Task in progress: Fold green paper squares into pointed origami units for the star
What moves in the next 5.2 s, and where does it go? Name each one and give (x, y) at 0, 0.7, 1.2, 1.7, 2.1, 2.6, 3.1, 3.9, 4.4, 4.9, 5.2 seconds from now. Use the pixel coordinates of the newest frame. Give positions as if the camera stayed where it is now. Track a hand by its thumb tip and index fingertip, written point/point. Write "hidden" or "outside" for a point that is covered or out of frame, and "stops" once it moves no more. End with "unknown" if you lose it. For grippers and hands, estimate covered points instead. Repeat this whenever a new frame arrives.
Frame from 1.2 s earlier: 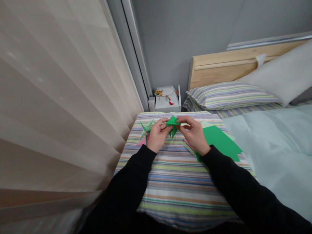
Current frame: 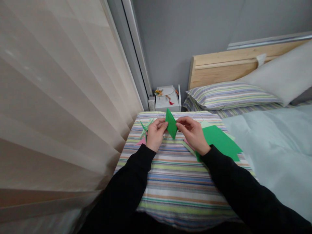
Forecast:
left hand: (170, 122)/(167, 121) (175, 127)/(169, 121) (170, 121)/(166, 114) (173, 124)/(172, 123) (171, 122)/(170, 123) (171, 122)/(169, 123) (174, 123)/(170, 120) (173, 123)/(167, 122) (173, 124)/(170, 125) (173, 123)/(167, 126) (173, 123)/(168, 126)
right hand: (176, 124)/(176, 124) (173, 129)/(179, 119) (181, 125)/(182, 122) (176, 125)/(178, 124) (178, 122)/(179, 121) (176, 125)/(179, 120) (178, 121)/(180, 123) (175, 125)/(178, 125) (174, 127)/(177, 128) stops

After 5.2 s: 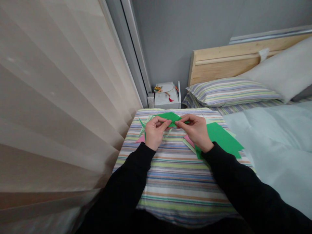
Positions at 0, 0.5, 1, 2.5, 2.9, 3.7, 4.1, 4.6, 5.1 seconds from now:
folded green origami unit: (172, 119) (173, 118) (172, 119) (172, 118) (173, 117) (172, 118) (173, 118) (175, 124) (173, 128)
left hand: (173, 120)/(167, 124) (174, 120)/(169, 123) (173, 120)/(167, 124) (173, 120)/(166, 123) (173, 119)/(167, 123) (173, 119)/(162, 124) (174, 121)/(155, 106) (179, 127)/(172, 121) (179, 127)/(175, 130)
right hand: (175, 122)/(179, 125) (176, 122)/(179, 124) (175, 122)/(179, 125) (175, 122)/(180, 124) (175, 121)/(181, 121) (175, 120)/(185, 120) (177, 119)/(189, 114) (177, 122)/(183, 117) (177, 121)/(177, 124)

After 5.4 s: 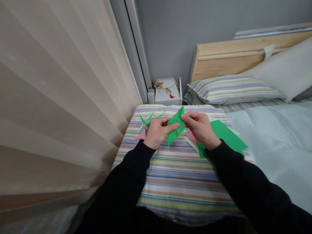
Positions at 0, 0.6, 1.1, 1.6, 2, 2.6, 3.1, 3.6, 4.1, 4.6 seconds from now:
folded green origami unit: (176, 125) (175, 126) (175, 128) (176, 129) (176, 127) (174, 134) (175, 136) (175, 137) (177, 131) (177, 131)
left hand: (183, 125)/(178, 126) (182, 124)/(176, 128) (183, 125)/(177, 130) (184, 128)/(178, 131) (183, 125)/(177, 129) (179, 120)/(174, 120) (179, 121)/(176, 122) (176, 117)/(172, 120) (178, 121)/(171, 117) (179, 121)/(174, 118)
right hand: (180, 117)/(181, 121) (178, 118)/(179, 120) (179, 118)/(182, 119) (182, 115)/(184, 118) (180, 116)/(182, 119) (172, 127)/(176, 130) (173, 127)/(177, 131) (171, 129)/(175, 132) (176, 121)/(180, 119) (175, 122)/(177, 126)

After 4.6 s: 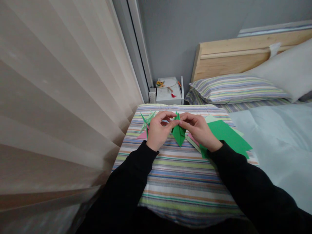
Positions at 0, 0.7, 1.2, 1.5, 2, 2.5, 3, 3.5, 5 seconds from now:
folded green origami unit: (179, 131) (181, 133) (180, 128) (179, 127) (177, 129) (178, 129) (173, 122) (174, 121) (173, 124)
left hand: (181, 121)/(176, 118) (181, 119)/(177, 121) (174, 113)/(167, 112) (180, 119)/(175, 122) (173, 114)/(169, 119) (178, 117)/(172, 125) (167, 109)/(162, 119) (176, 117)/(173, 117) (172, 113)/(168, 117)
right hand: (177, 122)/(179, 126) (178, 122)/(180, 126) (177, 121)/(180, 123) (177, 121)/(180, 118) (174, 123)/(176, 127) (176, 122)/(177, 126) (177, 121)/(181, 128) (178, 121)/(180, 122) (176, 121)/(181, 129)

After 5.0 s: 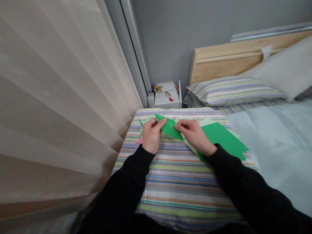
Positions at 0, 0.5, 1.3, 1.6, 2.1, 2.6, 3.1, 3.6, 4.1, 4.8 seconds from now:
folded green origami unit: (170, 128) (168, 111) (177, 117) (175, 119) stops
left hand: (168, 118)/(165, 122) (169, 119)/(164, 122) (176, 123)/(172, 119) (172, 122)/(171, 124) (177, 126)/(173, 124) (176, 122)/(172, 125) (172, 119)/(167, 122) (173, 122)/(171, 120) (175, 123)/(170, 121) (175, 122)/(170, 124)
right hand: (173, 125)/(178, 133) (188, 111)/(184, 113) (175, 125)/(175, 120) (175, 126)/(178, 112) (174, 131)/(176, 121) (177, 121)/(181, 126) (176, 123)/(180, 124) (176, 122)/(180, 123) (175, 123)/(180, 121) (176, 122)/(181, 124)

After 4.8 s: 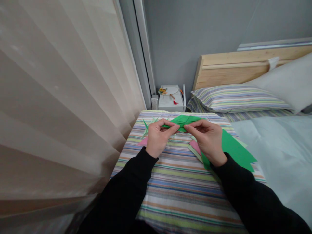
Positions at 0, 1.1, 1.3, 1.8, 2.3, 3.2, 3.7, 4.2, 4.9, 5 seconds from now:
folded green origami unit: (182, 123) (181, 128) (181, 128) (181, 130) (180, 129) (181, 131) (182, 131) (183, 150) (179, 147) (178, 145)
left hand: (182, 125)/(176, 128) (181, 130)/(171, 121) (180, 127)/(172, 121) (181, 128)/(177, 127) (181, 128)/(176, 127) (182, 129)/(178, 127) (182, 127)/(179, 129) (190, 138)/(181, 143) (188, 137)/(182, 139) (187, 135)/(182, 138)
right hand: (184, 126)/(188, 128) (183, 125)/(186, 123) (182, 126)/(185, 125) (180, 129)/(189, 134) (177, 135)/(178, 137) (176, 134)/(176, 141) (177, 132)/(178, 140) (182, 132)/(184, 135) (181, 129)/(184, 134) (178, 133)/(184, 135)

